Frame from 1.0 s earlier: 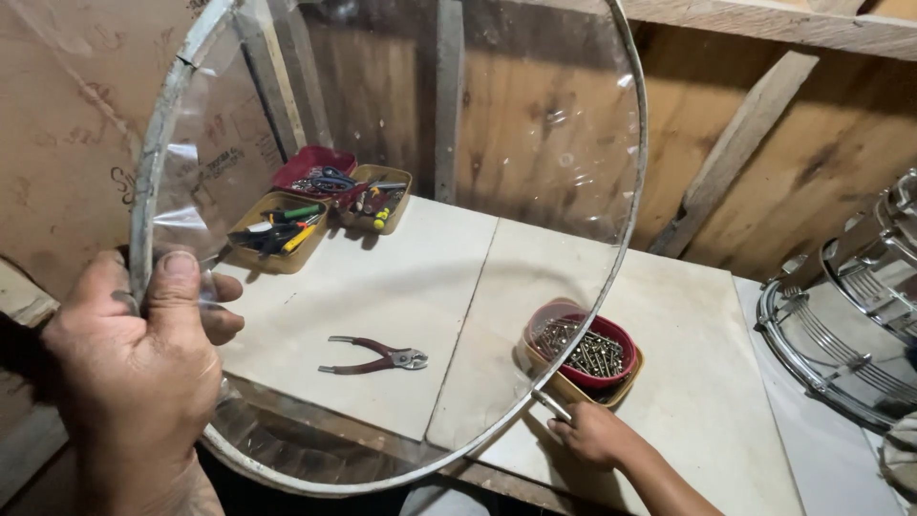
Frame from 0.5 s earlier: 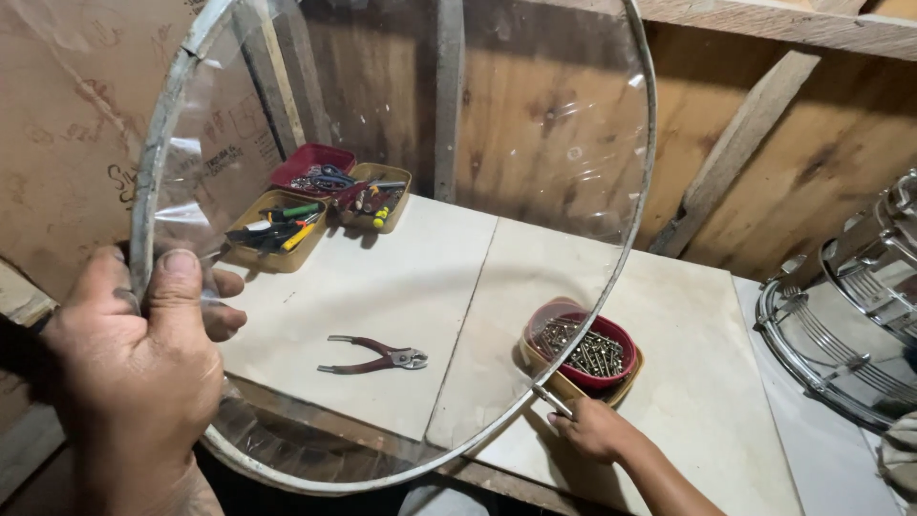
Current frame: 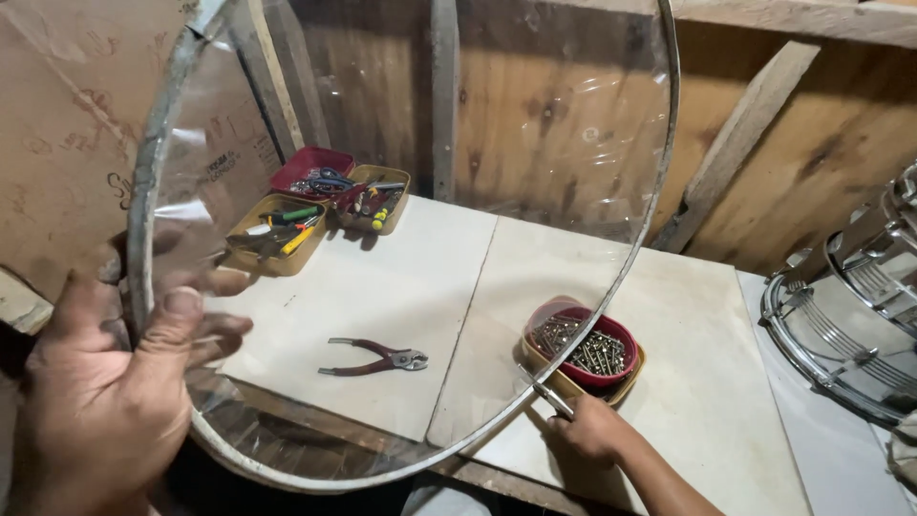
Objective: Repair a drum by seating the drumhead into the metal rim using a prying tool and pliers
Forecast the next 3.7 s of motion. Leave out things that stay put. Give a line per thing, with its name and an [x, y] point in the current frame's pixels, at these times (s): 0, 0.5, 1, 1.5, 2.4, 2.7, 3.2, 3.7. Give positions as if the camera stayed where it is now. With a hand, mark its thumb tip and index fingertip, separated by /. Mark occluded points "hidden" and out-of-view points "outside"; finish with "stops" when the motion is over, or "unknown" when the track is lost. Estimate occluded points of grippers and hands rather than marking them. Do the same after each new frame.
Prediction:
clear drumhead with metal rim: [401, 208] [388, 213] [372, 220] [369, 224] [384, 214] [386, 217] [385, 215] [393, 212]
left hand: [187, 284]/[171, 237] [175, 279]/[167, 252] [159, 278]/[152, 255] [160, 271]/[152, 242] [172, 253]/[165, 242] [173, 254]/[159, 231] [175, 247]/[170, 247] [183, 248]/[174, 218]
right hand: [553, 422]/[567, 430] [555, 422]/[564, 431] [553, 413]/[589, 431] [547, 414]/[573, 431] [551, 416]/[567, 427] [564, 418]/[592, 435] [552, 412]/[573, 427] [562, 433]/[568, 429]

